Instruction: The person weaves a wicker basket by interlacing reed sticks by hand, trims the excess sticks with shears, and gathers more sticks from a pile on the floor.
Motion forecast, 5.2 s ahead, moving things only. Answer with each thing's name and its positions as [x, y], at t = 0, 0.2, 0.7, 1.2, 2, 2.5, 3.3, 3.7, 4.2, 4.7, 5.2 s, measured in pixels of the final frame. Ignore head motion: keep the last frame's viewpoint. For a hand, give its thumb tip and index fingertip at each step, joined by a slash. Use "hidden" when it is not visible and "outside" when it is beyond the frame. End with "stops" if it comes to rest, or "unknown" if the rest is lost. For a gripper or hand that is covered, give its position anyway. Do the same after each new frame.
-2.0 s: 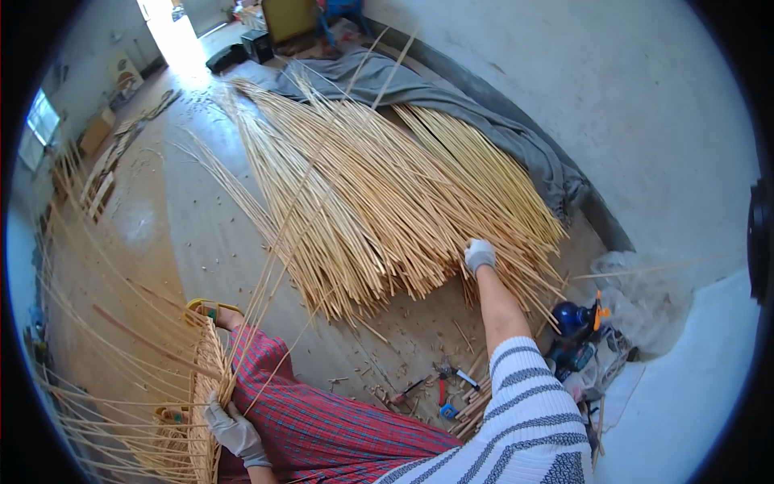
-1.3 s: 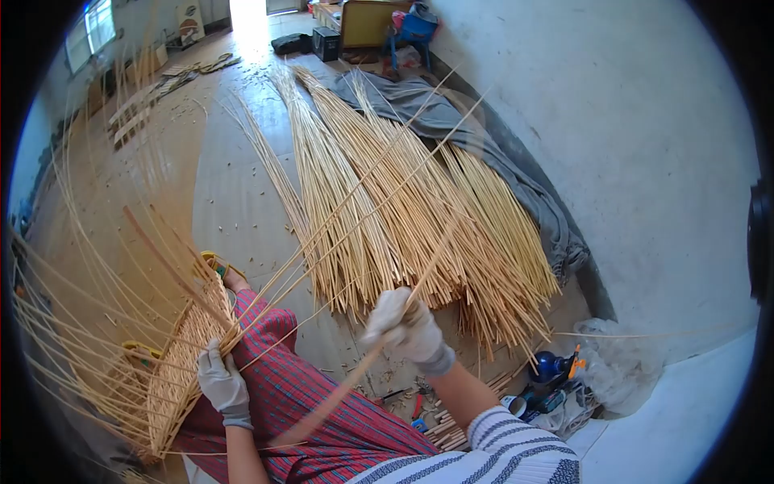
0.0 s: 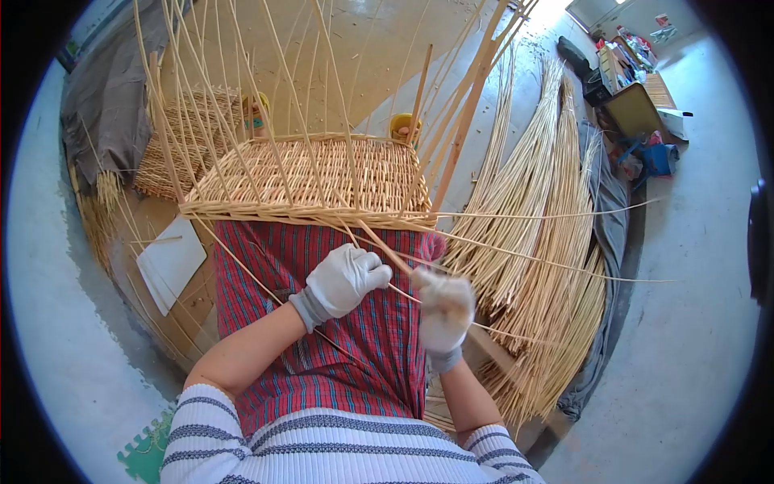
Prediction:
rectangular wicker basket: [314, 179] [312, 177] [323, 180] [321, 186] [331, 185] [348, 183] [276, 181] [284, 242] [320, 173] [319, 168] [325, 169]
long reed stick: [453, 312] [505, 242] [541, 239] hidden hidden hidden hidden hidden hidden hidden hidden
left hand: [382, 282]/[380, 279] [411, 248]/[413, 223] [397, 209]/[399, 204] [388, 236]/[402, 191] [446, 201]/[431, 207] [432, 228]/[434, 207] [422, 227]/[410, 205] [329, 378]/[308, 357] [244, 195]/[236, 184] [241, 188]/[235, 176] [249, 187]/[243, 177]
right hand: [434, 288]/[439, 294] [459, 234]/[459, 229] [443, 130]/[460, 76] [425, 232]/[449, 194] [446, 232]/[444, 223] [455, 225]/[461, 192] [442, 238]/[490, 218] [388, 289]/[399, 275] [331, 217]/[341, 201] [288, 201]/[295, 171] [304, 164]/[321, 148]

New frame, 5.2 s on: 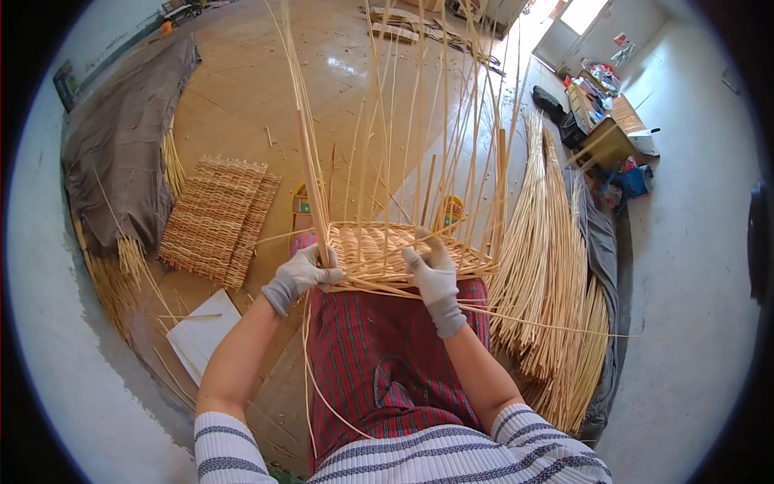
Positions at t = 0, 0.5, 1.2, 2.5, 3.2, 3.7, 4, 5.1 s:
rectangular wicker basket: [399, 254] [406, 254] [400, 251] [393, 249] [385, 251] [394, 250] [393, 250] [399, 193]
left hand: [344, 274]/[333, 265] [345, 271]/[338, 266] [345, 275]/[337, 270] [349, 263]/[328, 269] [326, 259]/[324, 262] [363, 277]/[374, 249] [375, 287]/[377, 250] [380, 199]/[380, 170]
right hand: [402, 255]/[410, 241] [347, 236]/[341, 199] [398, 272]/[402, 260] [370, 243]/[365, 213] [366, 282]/[373, 243] [396, 293]/[393, 275] [436, 213]/[442, 194] [392, 208]/[414, 169]

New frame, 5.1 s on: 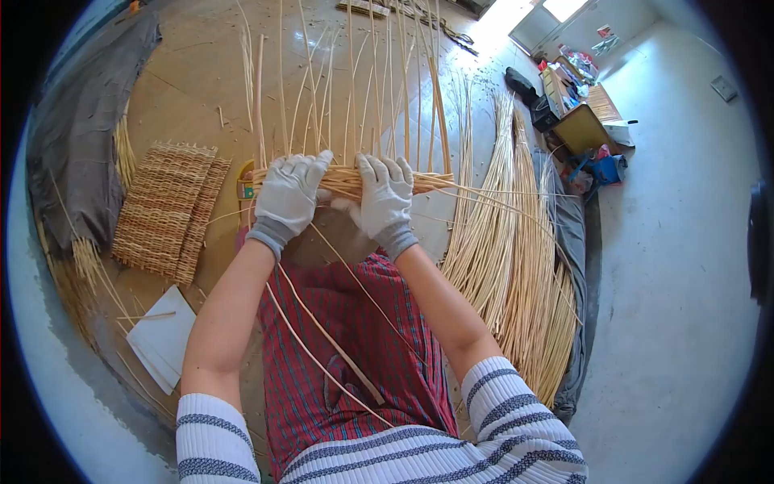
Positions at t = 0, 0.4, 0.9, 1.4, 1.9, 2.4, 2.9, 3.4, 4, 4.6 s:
rectangular wicker basket: [345, 183] [346, 168] [349, 238] [316, 249] [318, 255] [318, 253] [330, 247] [331, 247] [328, 249] [334, 252]
left hand: [323, 189]/[323, 156] [320, 172]/[325, 144] [315, 271]/[319, 239] [335, 285]/[343, 265] [246, 270]/[249, 251] [257, 294]/[261, 258] [258, 286]/[250, 255] [348, 283]/[349, 255] [363, 285]/[369, 261] [368, 288]/[366, 257]
right hand: [337, 199]/[363, 155] [345, 175]/[356, 142] [339, 270]/[349, 240] [309, 195]/[316, 177] [317, 285]/[310, 259] [353, 308]/[343, 293] [380, 301]/[375, 295] [406, 264]/[403, 251] [379, 219]/[376, 203] [421, 235]/[433, 208]

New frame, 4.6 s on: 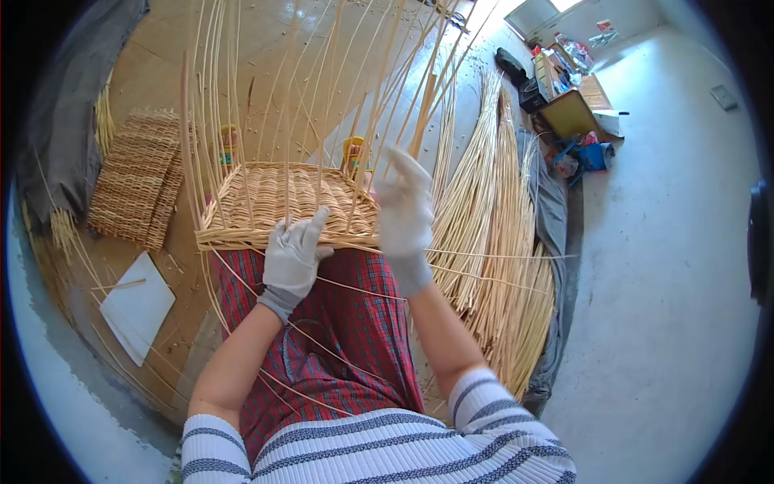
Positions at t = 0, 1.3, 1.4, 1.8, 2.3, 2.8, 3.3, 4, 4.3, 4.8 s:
rectangular wicker basket: [293, 207] [286, 208] [283, 208] [289, 209] [269, 210] [276, 210] [293, 210] [319, 213] [316, 212] [305, 210]
left hand: [328, 247]/[325, 213] [335, 242]/[344, 228] [329, 246]/[337, 232] [322, 243]/[333, 218] [333, 255]/[338, 227] [349, 254]/[356, 244] [355, 260]/[356, 227] [357, 250]/[372, 224] [368, 254]/[365, 241] [371, 248]/[364, 234]
right hand: [381, 187]/[394, 158] [314, 136]/[316, 146] [322, 165]/[319, 170] [396, 194]/[414, 156] [314, 135]/[320, 128] [339, 138]/[344, 143] [405, 197]/[418, 164] [381, 267]/[384, 251] [392, 263]/[382, 253] [376, 238]/[390, 196]

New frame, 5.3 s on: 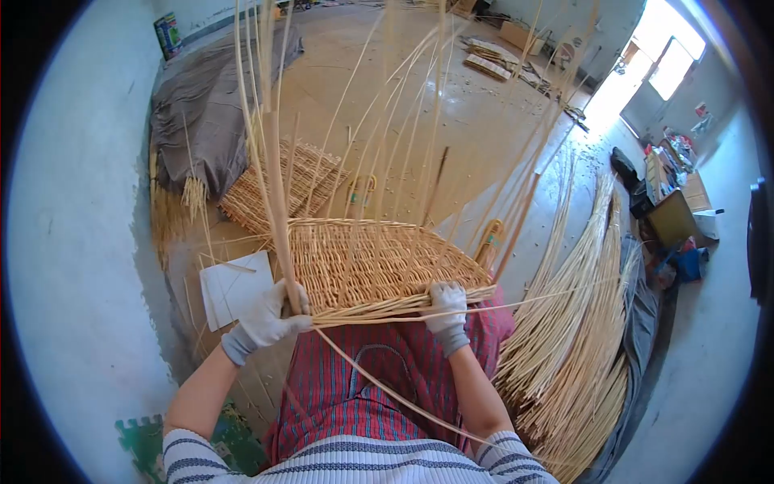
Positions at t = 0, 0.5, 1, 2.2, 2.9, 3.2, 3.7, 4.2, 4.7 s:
rectangular wicker basket: [377, 269] [417, 259] [415, 254] [414, 252] [425, 250] [416, 250] [416, 251] [408, 252] [409, 251]
left hand: [314, 321]/[304, 303] [325, 271]/[322, 257] [335, 275]/[329, 262] [345, 279]/[329, 264] [352, 272]/[328, 264] [355, 271]/[328, 263] [352, 262]/[325, 261] [351, 273]/[328, 262] [352, 277]/[324, 254]
right hand: [422, 305]/[426, 287] [386, 312]/[393, 288] [373, 261]/[381, 246] [371, 286]/[368, 260] [354, 198]/[349, 157] [412, 265]/[418, 249] [375, 265]/[386, 267] [421, 270]/[431, 263] [444, 279]/[447, 260]

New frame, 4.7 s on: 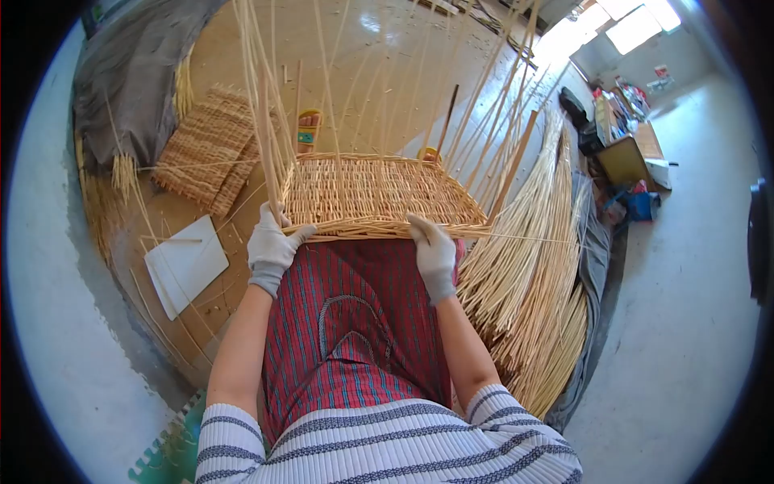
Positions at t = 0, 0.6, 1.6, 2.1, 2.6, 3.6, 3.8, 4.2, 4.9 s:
rectangular wicker basket: [375, 196] [392, 165] [385, 166] [386, 173] [366, 185] [408, 201] [390, 212] [370, 212] [370, 212]
red-handled shears: hidden hidden hidden [428, 401] [428, 401] [464, 365] [501, 297] [405, 257] [367, 250]
left hand: [314, 232]/[278, 211] [351, 173]/[344, 134] [381, 172]/[383, 132] [385, 181]/[388, 158] [354, 224]/[356, 200] [426, 240]/[434, 231] [416, 270]/[431, 259] [406, 320]/[427, 307] [408, 322]/[426, 307]
right hand: [415, 222]/[416, 202] [370, 178]/[396, 140] [398, 180]/[424, 143] [399, 180]/[410, 176] [448, 395]/[450, 395] [457, 365]/[454, 367] [486, 312]/[503, 304] [406, 278]/[432, 246] [388, 261]/[396, 245]

